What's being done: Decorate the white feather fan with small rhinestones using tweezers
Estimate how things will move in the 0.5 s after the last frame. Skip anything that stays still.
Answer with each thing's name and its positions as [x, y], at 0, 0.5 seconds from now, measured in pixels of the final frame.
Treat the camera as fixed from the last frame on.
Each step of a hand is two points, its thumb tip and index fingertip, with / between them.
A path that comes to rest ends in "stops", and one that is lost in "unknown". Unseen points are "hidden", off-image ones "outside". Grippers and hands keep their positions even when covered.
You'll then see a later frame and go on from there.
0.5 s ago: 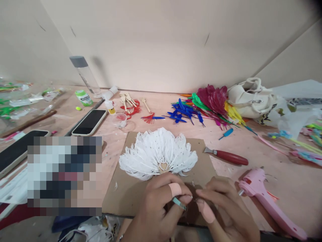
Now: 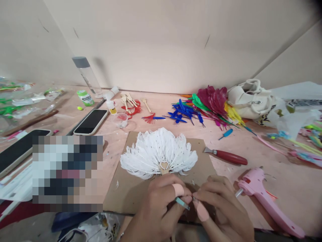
teal tweezers: [182, 203] [194, 194]
left hand: [186, 194]/[192, 206] [185, 194]/[199, 197]

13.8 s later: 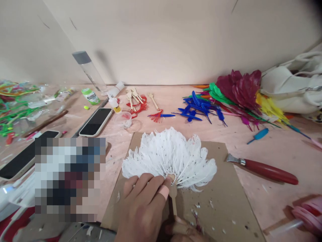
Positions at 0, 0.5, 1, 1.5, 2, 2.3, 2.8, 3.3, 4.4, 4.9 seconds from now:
white feather fan: [170, 165] [169, 164] [166, 168] [165, 173] [165, 171] [164, 172] [160, 172] [286, 53] [230, 86] hidden
teal tweezers: hidden hidden hidden hidden hidden hidden hidden outside [132, 239] [134, 233]
left hand: [160, 189]/[172, 181] [166, 194]/[172, 181] [166, 193]/[171, 183] [164, 184]/[171, 185] [149, 186]/[155, 179] [145, 184]/[151, 171] [139, 188]/[146, 174] [142, 188]/[150, 177] [148, 181]/[153, 174] [150, 181]/[154, 173]

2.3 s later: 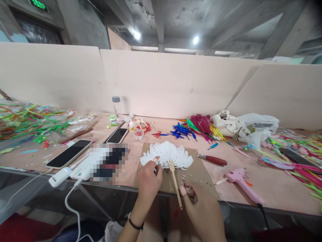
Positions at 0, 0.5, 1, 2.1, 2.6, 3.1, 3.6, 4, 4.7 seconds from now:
white feather fan: [168, 157] [166, 156] [200, 112] [198, 121] [243, 98] [247, 155] [237, 153] stops
teal tweezers: hidden hidden [155, 173] [158, 173] [158, 172] [159, 172] [159, 171] [159, 170] [158, 166]
red-handled craft knife: [213, 159] [213, 159] [213, 159] [213, 159] [213, 159] [213, 159] [213, 159] [213, 159] [210, 152]
left hand: [158, 164]/[160, 159] [156, 163]/[158, 160] [157, 163]/[160, 161] [159, 164]/[161, 163] [160, 165]/[161, 163] [159, 163]/[160, 162] [159, 164]/[160, 163] [160, 165]/[161, 165] [160, 168]/[162, 165]
right hand: [185, 187]/[185, 187] [177, 185]/[176, 191] [210, 144]/[214, 146] [201, 136]/[205, 135] [252, 131]/[254, 136] [279, 190]/[281, 197] [262, 178]/[264, 184] [256, 181]/[251, 175] [213, 159]/[216, 157]

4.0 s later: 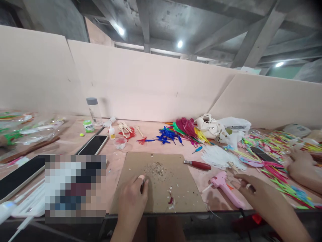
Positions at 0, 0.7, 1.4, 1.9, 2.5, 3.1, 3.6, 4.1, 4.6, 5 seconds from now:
teal tweezers: [142, 190] [142, 186] [142, 184] [142, 183] [142, 183] hidden hidden hidden hidden hidden
red-handled craft knife: [198, 165] [197, 158] [199, 161] stops
left hand: [144, 180]/[146, 180] [145, 183]/[147, 179] [169, 192]/[167, 199] [169, 188]/[168, 195] [166, 183]/[167, 188] [161, 178]/[163, 183] [157, 187]/[162, 190] [158, 192]/[162, 195] [151, 181]/[157, 177] [138, 192]/[145, 187]
right hand: [237, 186]/[232, 179] [199, 164]/[202, 162] [174, 188]/[173, 192] [177, 190]/[176, 194] [172, 185]/[171, 188] [165, 181]/[163, 184] [147, 147]/[149, 150] [117, 144]/[122, 143] [151, 142]/[150, 142] [186, 165]/[182, 158]

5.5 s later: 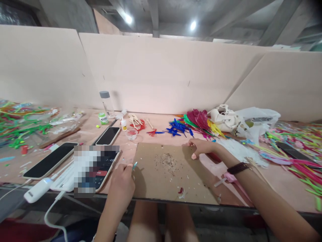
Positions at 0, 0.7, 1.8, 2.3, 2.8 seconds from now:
teal tweezers: [134, 167] [127, 165] [122, 179] [125, 171] [118, 180]
brown cardboard sheet: [170, 170] [175, 161] [178, 179] [173, 162] [168, 168]
left hand: [127, 172]/[134, 169] [125, 168]/[131, 163] [120, 181]/[128, 175] [123, 174]/[132, 169] [115, 184]/[124, 178]
right hand: [190, 155]/[189, 148] [219, 145]/[224, 137] unknown

